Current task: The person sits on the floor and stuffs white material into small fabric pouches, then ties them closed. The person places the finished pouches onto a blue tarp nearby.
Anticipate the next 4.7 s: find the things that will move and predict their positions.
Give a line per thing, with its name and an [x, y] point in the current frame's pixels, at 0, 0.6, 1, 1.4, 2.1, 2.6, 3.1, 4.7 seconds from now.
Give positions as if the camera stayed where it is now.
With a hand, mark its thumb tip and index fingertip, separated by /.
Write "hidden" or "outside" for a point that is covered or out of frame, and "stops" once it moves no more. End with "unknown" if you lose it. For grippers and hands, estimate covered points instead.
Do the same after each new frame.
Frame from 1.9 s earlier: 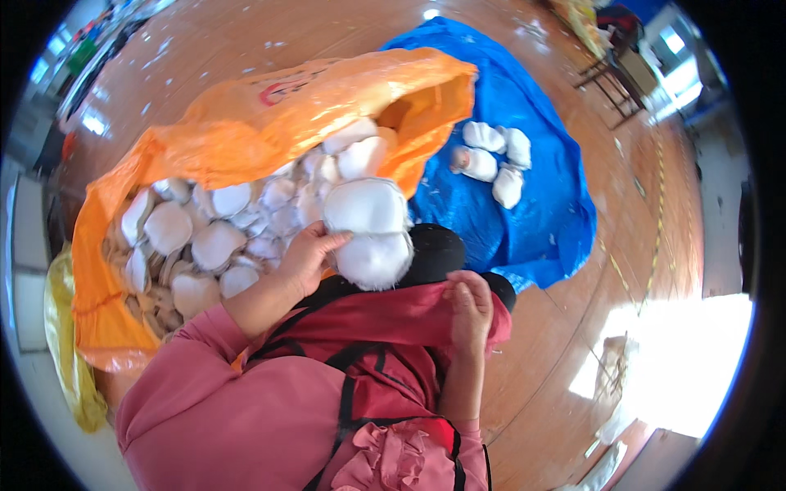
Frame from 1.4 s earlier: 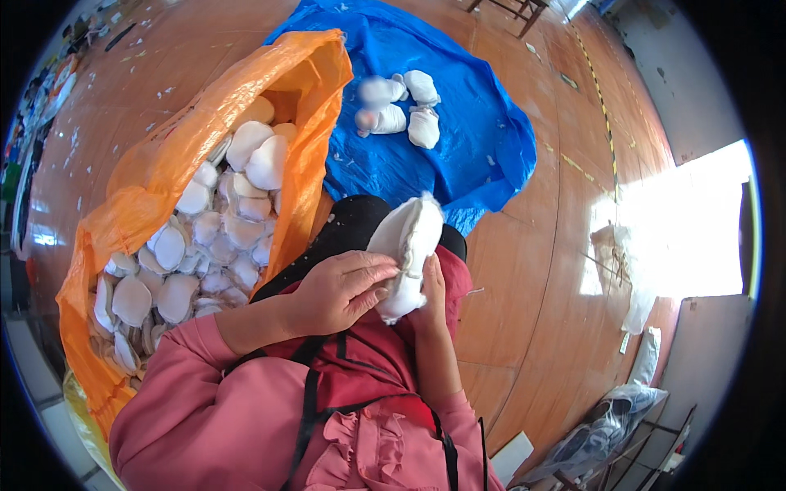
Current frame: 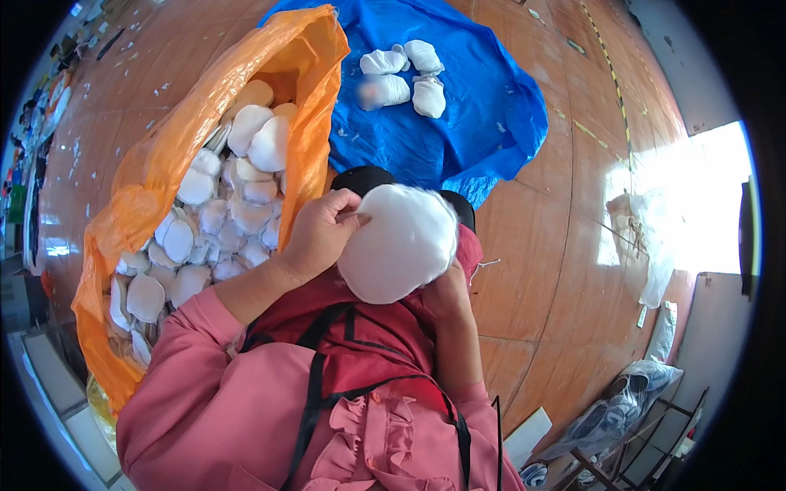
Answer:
white fabric pouch: [397, 243] [392, 258] [388, 260] [388, 256] [380, 245] [387, 256] [388, 259] [381, 257]
left hand: [367, 221]/[361, 214] [387, 254]/[378, 232] [382, 247]/[376, 243] [385, 242]/[380, 240] [354, 238]/[354, 241] [394, 260]/[396, 259] [391, 265]/[389, 265] [375, 247]/[380, 251]
right hand: [429, 246]/[416, 231] [404, 259]/[409, 237] [400, 259]/[410, 237] [402, 263]/[419, 233] [417, 249]/[434, 225] [395, 251]/[398, 244] [400, 256]/[397, 255] [384, 251]/[381, 254]

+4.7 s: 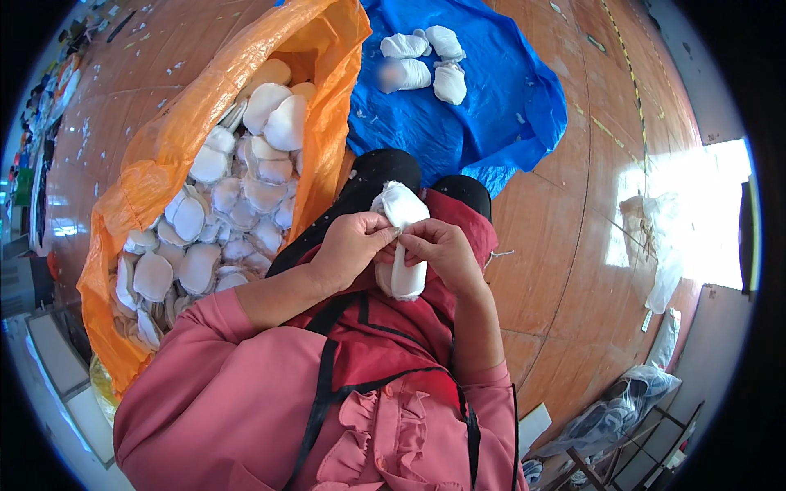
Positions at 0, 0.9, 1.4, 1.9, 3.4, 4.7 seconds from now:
white fabric pouch: [400, 241] [401, 236] [392, 231] [411, 225] [419, 224] [420, 222]
left hand: [395, 231]/[399, 235] [364, 220]/[373, 224] [335, 219]/[351, 219] [354, 209]/[354, 203] [421, 271]/[426, 265] [393, 245]/[395, 227]
right hand: [404, 236]/[401, 238] [441, 219]/[436, 214] [433, 237]/[421, 232] [432, 241]/[439, 247] [434, 249]/[448, 243] [416, 232]/[442, 214]

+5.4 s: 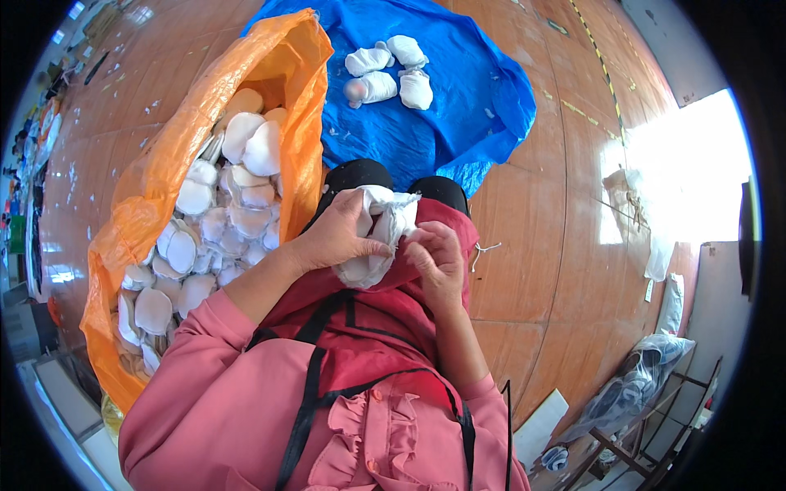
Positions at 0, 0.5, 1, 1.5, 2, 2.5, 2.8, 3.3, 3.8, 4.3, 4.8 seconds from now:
white fabric pouch: [378, 234] [388, 258] [387, 263] [380, 297] [369, 300] [367, 289] [369, 240] [378, 243] [379, 253] [377, 268] [370, 296]
left hand: [388, 256]/[380, 193] [385, 281]/[395, 234] [380, 287]/[393, 241] [372, 305]/[395, 291] [360, 299]/[379, 283] [361, 284]/[378, 270] [361, 236]/[373, 213] [374, 233]/[386, 210] [384, 254]/[387, 223] [363, 265]/[382, 241] [358, 290]/[388, 275]
right hand: [409, 248]/[423, 225] [409, 253]/[425, 215] [414, 265]/[424, 236] [411, 248]/[392, 243] [385, 255]/[381, 275] [405, 262]/[380, 267] [428, 251]/[411, 220] [405, 241]/[418, 221] [406, 246]/[418, 227] [414, 257]/[419, 249] [397, 312]/[378, 249]

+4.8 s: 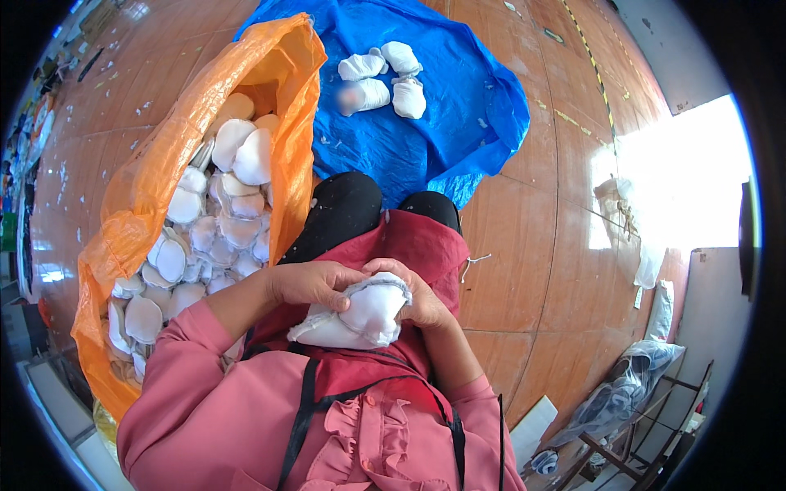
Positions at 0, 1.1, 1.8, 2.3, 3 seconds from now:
white fabric pouch: [361, 314] [335, 304] [332, 270] [333, 273] [379, 277]
left hand: [349, 311]/[379, 293] [333, 310]/[349, 284] [337, 250]/[339, 242] [339, 260]/[339, 252] [366, 292]/[378, 264]
right hand: [388, 330]/[368, 267] [350, 299]/[351, 276] [364, 267]/[366, 256] [354, 287]/[354, 270] [376, 295]/[388, 253]

